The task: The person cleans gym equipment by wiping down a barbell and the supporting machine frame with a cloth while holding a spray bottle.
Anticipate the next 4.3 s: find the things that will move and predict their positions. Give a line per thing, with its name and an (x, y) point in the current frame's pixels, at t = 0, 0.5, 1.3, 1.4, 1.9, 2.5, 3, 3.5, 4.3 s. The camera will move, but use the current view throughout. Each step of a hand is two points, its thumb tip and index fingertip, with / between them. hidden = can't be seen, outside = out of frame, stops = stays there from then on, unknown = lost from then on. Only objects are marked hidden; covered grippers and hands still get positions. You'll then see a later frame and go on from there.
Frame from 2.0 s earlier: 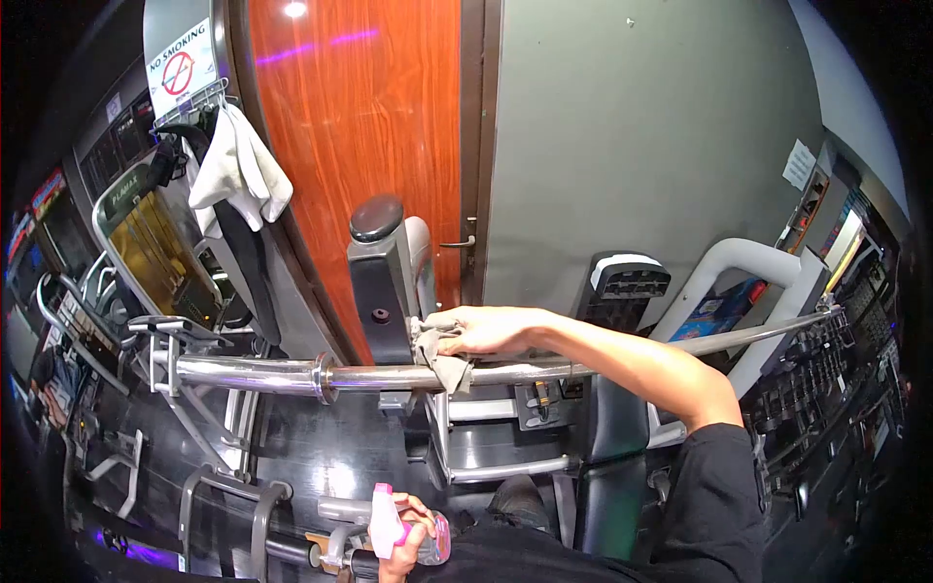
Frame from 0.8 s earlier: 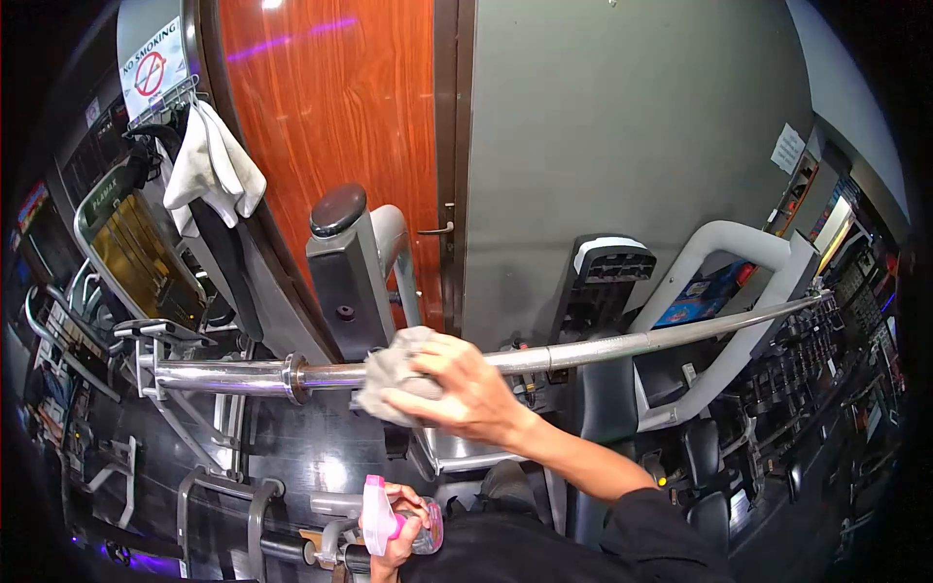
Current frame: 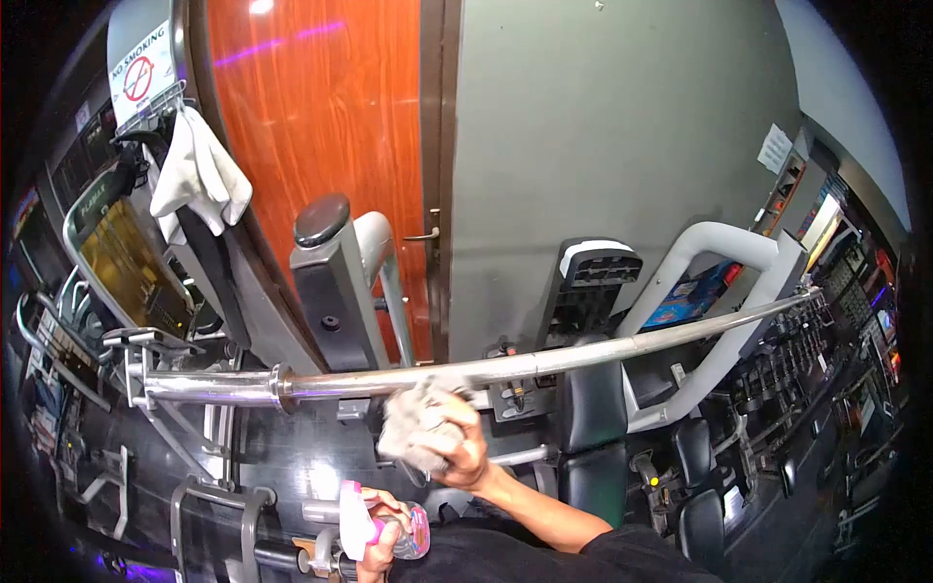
grey cleaning cloth: (417, 424) (412, 421) (598, 396) (609, 394) (419, 449) (447, 421) (636, 337) (635, 353) (481, 432)
pink-topped spray bottle: (385, 528) (362, 548) (386, 529) (384, 532) (373, 549) (382, 549) (424, 521) (421, 523) (412, 511)
left hand: (398, 523)/(372, 486) (367, 541)/(338, 509) (400, 524)/(373, 488) (397, 527)/(371, 490) (384, 541)/(354, 511) (395, 538)/(364, 510) (444, 517)/(426, 480) (439, 521)/(424, 483) (431, 507)/(416, 471)
right hand: (409, 450)/(412, 433) (447, 393)/(404, 390) (637, 380)/(610, 359) (643, 387)/(627, 364) (430, 431)/(419, 411) (470, 398)/(449, 395) (625, 368)/(634, 337) (656, 374)/(655, 338) (500, 449)/(484, 423)

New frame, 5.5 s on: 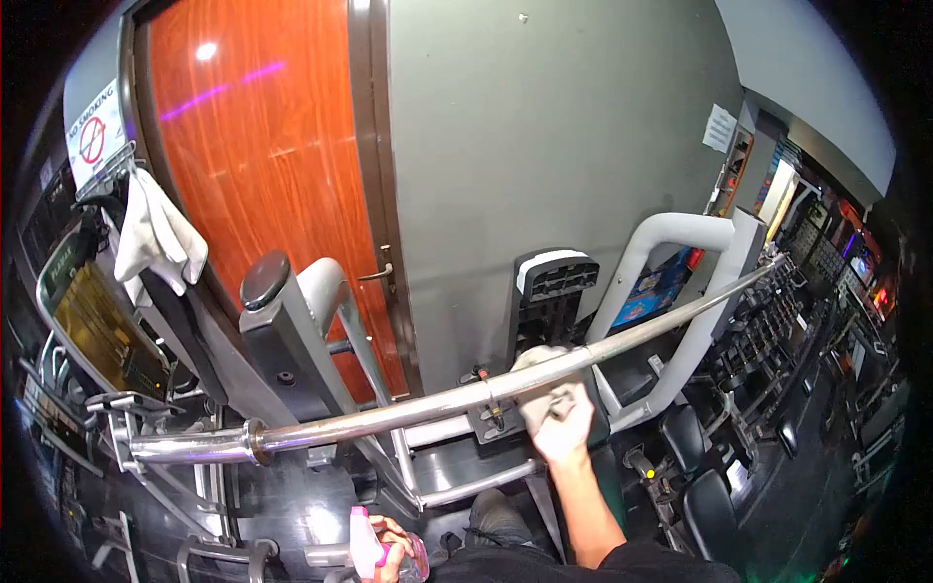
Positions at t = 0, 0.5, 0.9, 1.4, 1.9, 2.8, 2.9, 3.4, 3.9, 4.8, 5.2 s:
grey cleaning cloth: (545, 385) (378, 428) (384, 441) (548, 401) (545, 422) (284, 300) (281, 325) (351, 300) (253, 298) (260, 299) (296, 247)
pink-topped spray bottle: (385, 551) (387, 555) (381, 560) (382, 542) (389, 506) (423, 459) (430, 474) (451, 474) (473, 449) (439, 443) (447, 473)
left hand: (407, 542)/(370, 504) (403, 545)/(377, 515) (398, 545)/(374, 524) (402, 531)/(376, 506) (407, 510)/(385, 469) (443, 446)/(396, 431) (449, 459)/(400, 448) (463, 443)/(413, 444) (490, 418)/(430, 427) (458, 411)/(396, 416) (469, 441)/(405, 448)
right hand: (575, 368)/(557, 358) (400, 408)/(377, 399) (400, 419)/(369, 413) (570, 383)/(545, 366) (569, 390)/(535, 387) (328, 320)/(294, 300) (316, 351)/(295, 351) (370, 293)/(335, 265) (288, 286)/(254, 283) (281, 293)/(248, 281) (299, 229)/(284, 226)

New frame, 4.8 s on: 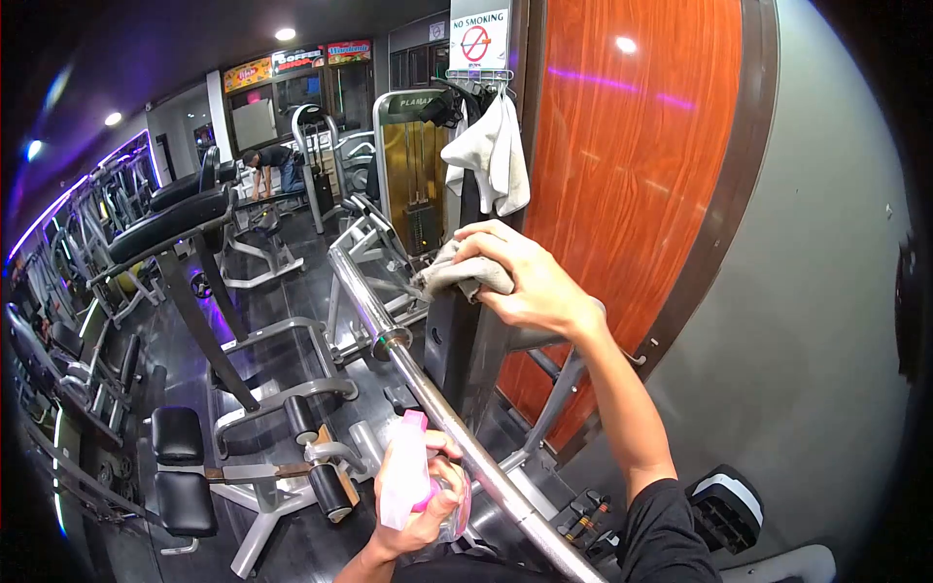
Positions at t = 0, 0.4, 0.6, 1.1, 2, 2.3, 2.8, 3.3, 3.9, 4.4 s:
grey cleaning cloth: (464, 273) (557, 267) (562, 228) (548, 265) (502, 352) (450, 369) (496, 295) (503, 360) (497, 338) (494, 360)
pink-topped spray bottle: (423, 484) (401, 499) (397, 508) (409, 509) (414, 495) (402, 501) (416, 503) (418, 491) (468, 418) (482, 414)
left hand: (460, 491)/(438, 439) (440, 511)/(414, 458) (435, 513)/(408, 458) (442, 516)/(422, 461) (437, 496)/(416, 447) (421, 501)/(400, 451) (433, 505)/(413, 458) (433, 488)/(400, 431) (506, 414)/(453, 332) (528, 421)/(480, 341)
right hand: (486, 285)/(465, 253) (571, 257)/(564, 243) (563, 243)/(564, 204) (556, 262)/(546, 246) (493, 366)/(507, 338) (448, 392)/(445, 373) (487, 324)/(503, 301) (485, 371)/(510, 360) (478, 353)/(494, 338) (465, 390)/(477, 379)

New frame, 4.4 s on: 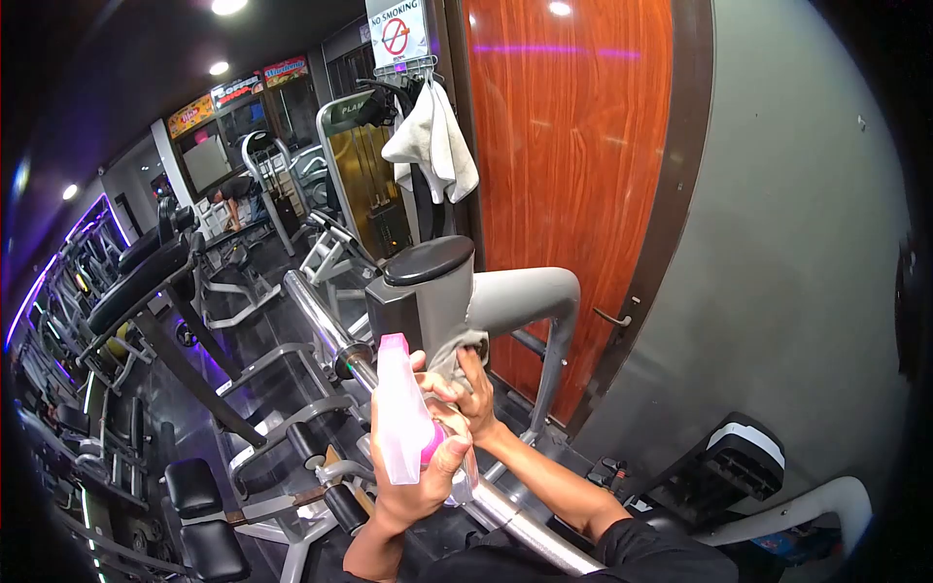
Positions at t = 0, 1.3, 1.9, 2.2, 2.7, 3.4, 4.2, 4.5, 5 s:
grey cleaning cloth: (458, 357) (428, 331) (416, 297) (450, 383) (437, 340) (434, 356) (443, 373) (375, 264) (436, 389)
pink-topped spray bottle: (423, 430) (412, 443) (408, 445) (411, 439) (410, 439) (362, 483) (381, 531) (383, 539) (387, 550)
left hand: (473, 430)/(409, 351) (451, 439)/(377, 363) (443, 440)/(367, 365) (445, 427)/(367, 362) (447, 429)/(382, 362) (386, 491)/(327, 406) (398, 538)/(367, 485) (401, 541)/(371, 489) (407, 557)/(378, 500)
right hand: (434, 393)/(443, 381) (413, 368)/(418, 339) (408, 339)/(406, 314) (424, 416)/(432, 405) (426, 358)/(434, 344) (423, 384)/(427, 377) (433, 394)/(417, 394) (389, 293)/(361, 253) (429, 415)/(418, 396)

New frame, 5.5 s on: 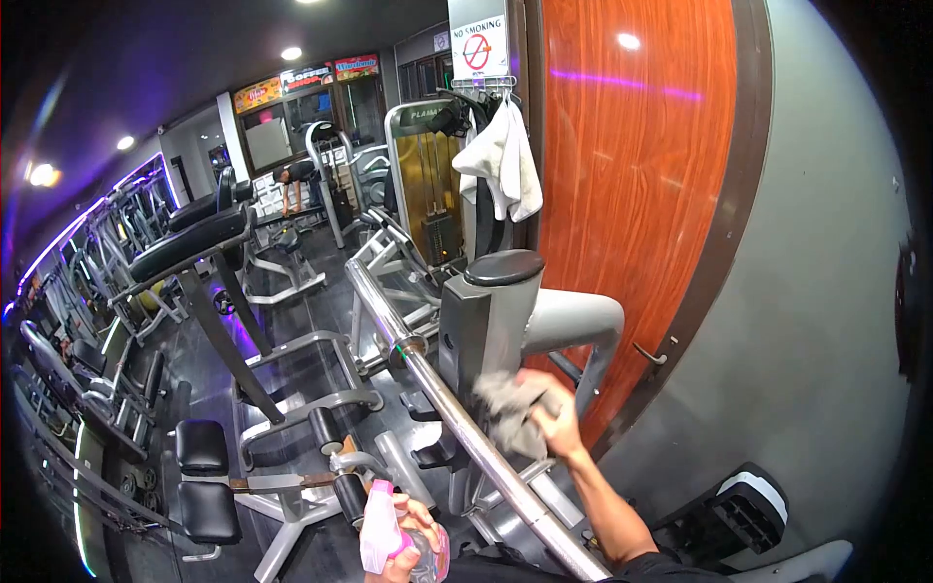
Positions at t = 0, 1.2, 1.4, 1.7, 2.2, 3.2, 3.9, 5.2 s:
grey cleaning cloth: (512, 410) (487, 328) (484, 333) (488, 416) (488, 335) (488, 398) (494, 369) (501, 391)
pink-topped spray bottle: (401, 539) (419, 519) (423, 518) (418, 521) (396, 490) (463, 436) (482, 425) (491, 418)
left hand: (414, 545)/(396, 489) (428, 525)/(418, 472) (436, 525)/(423, 469) (438, 531)/(422, 471) (418, 500)/(395, 432) (498, 441)/(447, 363) (519, 431)/(480, 352) (528, 424)/(483, 344)
right hand: (527, 405)/(520, 376) (465, 375)/(494, 312) (480, 358)/(474, 323) (491, 435)/(476, 417) (479, 351)/(474, 328) (471, 412)/(474, 394) (483, 387)/(491, 355) (480, 409)/(486, 391)

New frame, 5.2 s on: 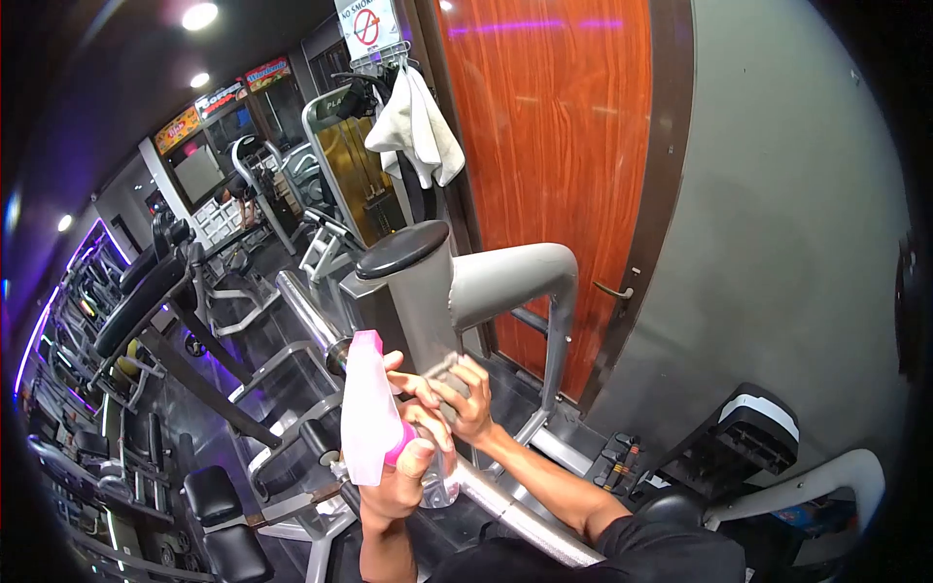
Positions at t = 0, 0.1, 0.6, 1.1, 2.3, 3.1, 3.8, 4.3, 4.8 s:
grey cleaning cloth: (448, 375) (428, 347) (447, 410) (432, 359) (471, 380) (426, 330) (471, 381) (470, 275) (538, 244)
pink-topped spray bottle: (395, 433) (394, 433) (392, 441) (393, 437) (394, 436) (363, 449) (355, 420) (429, 385) (456, 385)
left hand: (428, 438)/(379, 348) (427, 438)/(376, 347) (413, 437)/(360, 362) (421, 440)/(379, 359) (425, 445)/(377, 355) (373, 460)/(333, 373) (373, 425)/(330, 338) (473, 392)/(419, 325) (497, 408)/(461, 343)
right hand: (432, 397)/(429, 379) (422, 360)/(414, 341) (445, 421)/(431, 403) (427, 379)/(427, 345) (466, 377)/(472, 352) (430, 344)/(420, 320) (475, 396)/(473, 360) (467, 257)/(465, 244) (533, 237)/(534, 235)

